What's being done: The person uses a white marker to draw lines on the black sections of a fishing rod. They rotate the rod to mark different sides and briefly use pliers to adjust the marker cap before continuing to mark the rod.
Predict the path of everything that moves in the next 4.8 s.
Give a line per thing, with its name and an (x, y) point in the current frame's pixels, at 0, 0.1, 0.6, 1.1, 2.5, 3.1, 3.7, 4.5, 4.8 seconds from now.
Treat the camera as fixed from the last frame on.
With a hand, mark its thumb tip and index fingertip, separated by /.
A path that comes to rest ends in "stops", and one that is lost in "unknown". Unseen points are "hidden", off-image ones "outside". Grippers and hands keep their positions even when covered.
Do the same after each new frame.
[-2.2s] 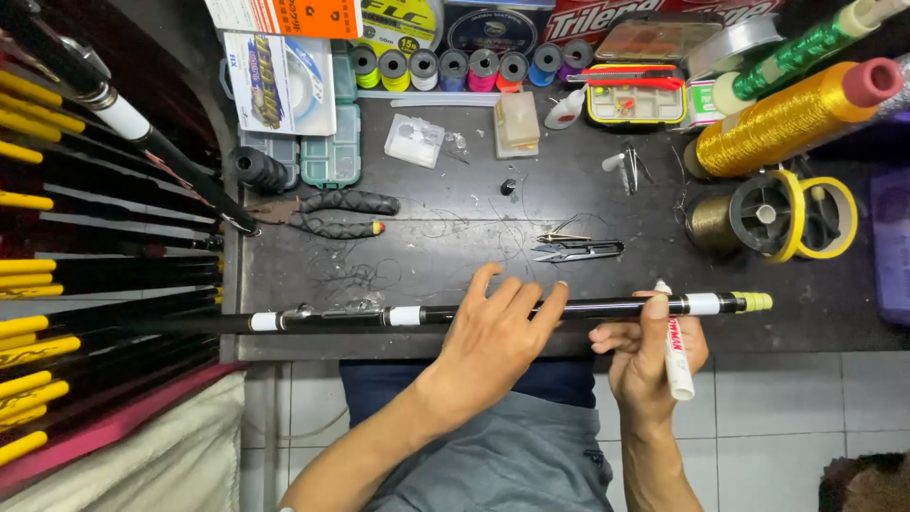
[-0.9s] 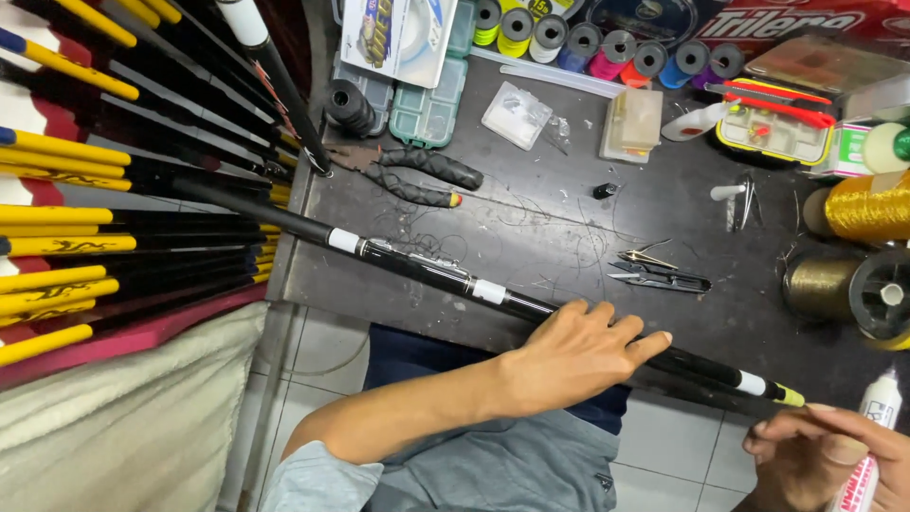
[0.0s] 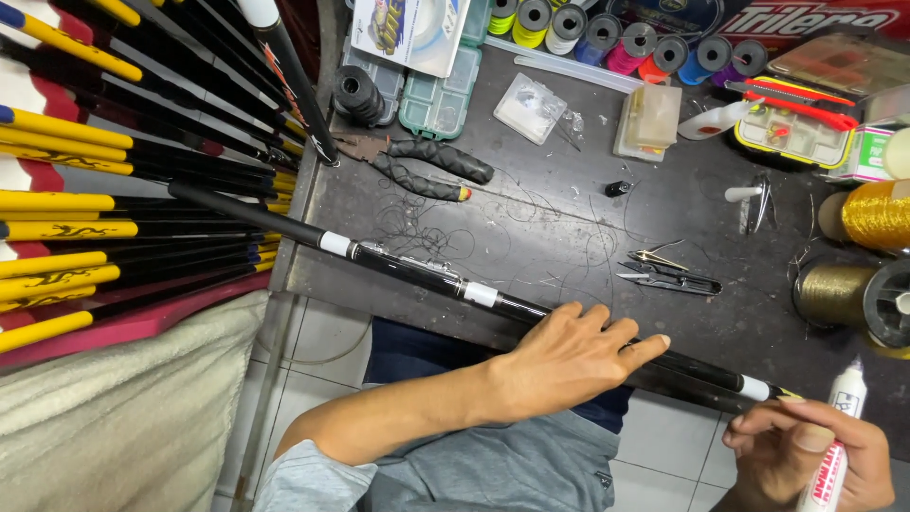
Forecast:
black fishing rod with white bands: (500, 303) (502, 302) (513, 300) (501, 286) (407, 246) (458, 219) (457, 219) (450, 218) (437, 209)
white Snowman marker: (835, 444) (837, 444) (890, 466) (860, 456) (771, 275) (776, 322) (779, 328) (775, 329) (789, 324)
left hand: (606, 345)/(663, 333) (607, 343)/(664, 334) (611, 354)/(668, 347) (595, 343)/(651, 337) (509, 266)/(549, 233) (552, 274)/(592, 247) (559, 253)/(601, 245) (539, 249)/(598, 244) (517, 248)/(585, 236)
right hand: (815, 421)/(794, 399) (819, 419)/(795, 400) (884, 455)/(845, 419) (816, 447)/(802, 415) (749, 261)/(738, 215) (743, 286)/(758, 263) (757, 294)/(762, 270) (751, 295)/(755, 274) (784, 311)/(782, 260)

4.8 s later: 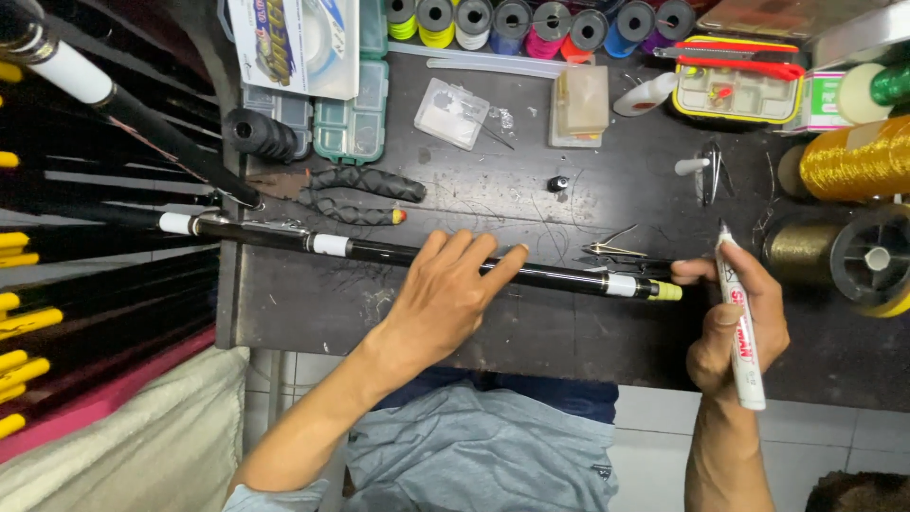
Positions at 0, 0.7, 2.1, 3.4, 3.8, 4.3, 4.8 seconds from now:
black fishing rod with white bands: (355, 249) (338, 242) (332, 244) (332, 242) (330, 244) (333, 245) (333, 235)
white Snowman marker: (739, 319) (689, 306) (697, 280) (693, 309) (707, 320) (707, 328) (773, 275)
black thread snips: (634, 266) hidden (639, 252) (646, 228) stops
small brass and steel bobbin tool: (614, 246) (614, 246) (627, 224) (625, 200) stops
left hand: (453, 272)/(517, 251) (498, 270)/(500, 242) (488, 276)/(491, 254) (439, 450)/(514, 384) (454, 267)/(443, 243) (567, 279)/(564, 252) (573, 253)/(567, 231)
right hand: (729, 310)/(728, 246) (637, 278)/(648, 261) (655, 264)/(662, 242) (663, 296)/(676, 240) (678, 298)/(673, 252) (645, 285)/(650, 253) (691, 242)/(679, 221)

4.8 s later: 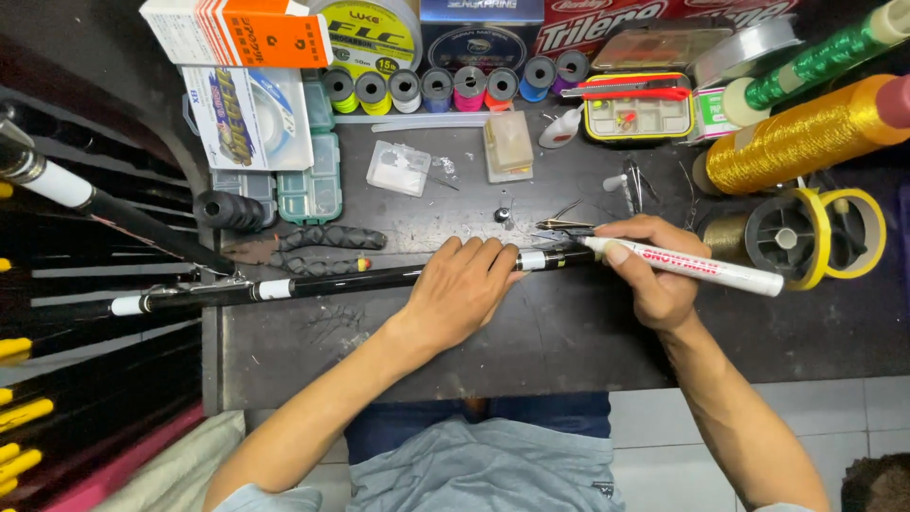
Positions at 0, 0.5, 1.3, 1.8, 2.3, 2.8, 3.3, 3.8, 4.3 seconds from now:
white Snowman marker: (682, 265) (663, 226) (672, 255) (665, 255) (659, 251) (657, 252) stops
left hand: (519, 273)/(513, 254) (519, 263)/(513, 244) (522, 260)/(512, 240) stops
right hand: (610, 247)/(599, 230) (587, 229)/(585, 215) (594, 246)/(590, 240) (586, 241)/(585, 242) (583, 234)/(583, 240) (583, 237)/(585, 247) (581, 236)/(583, 244) (580, 240)/(582, 250) (577, 235)/(576, 243)

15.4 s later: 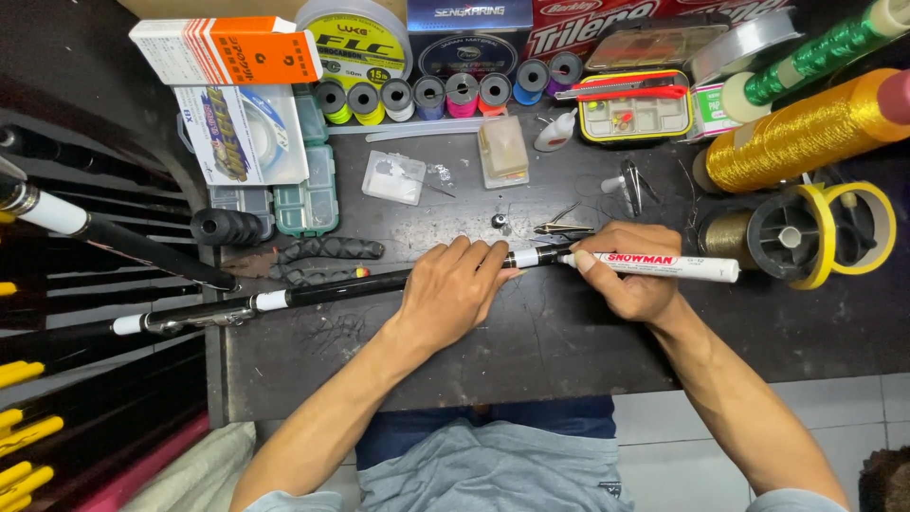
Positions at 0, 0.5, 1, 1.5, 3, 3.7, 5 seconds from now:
white Snowman marker: (651, 265) (660, 261) (654, 262) (653, 263) (652, 264) (648, 264) (671, 266)
right hand: (576, 252)/(577, 260) (580, 244)/(580, 252) (579, 249)/(580, 262) (577, 248)/(576, 256) (577, 250)/(578, 262) (573, 251)/(575, 261) (620, 234)/(644, 213)

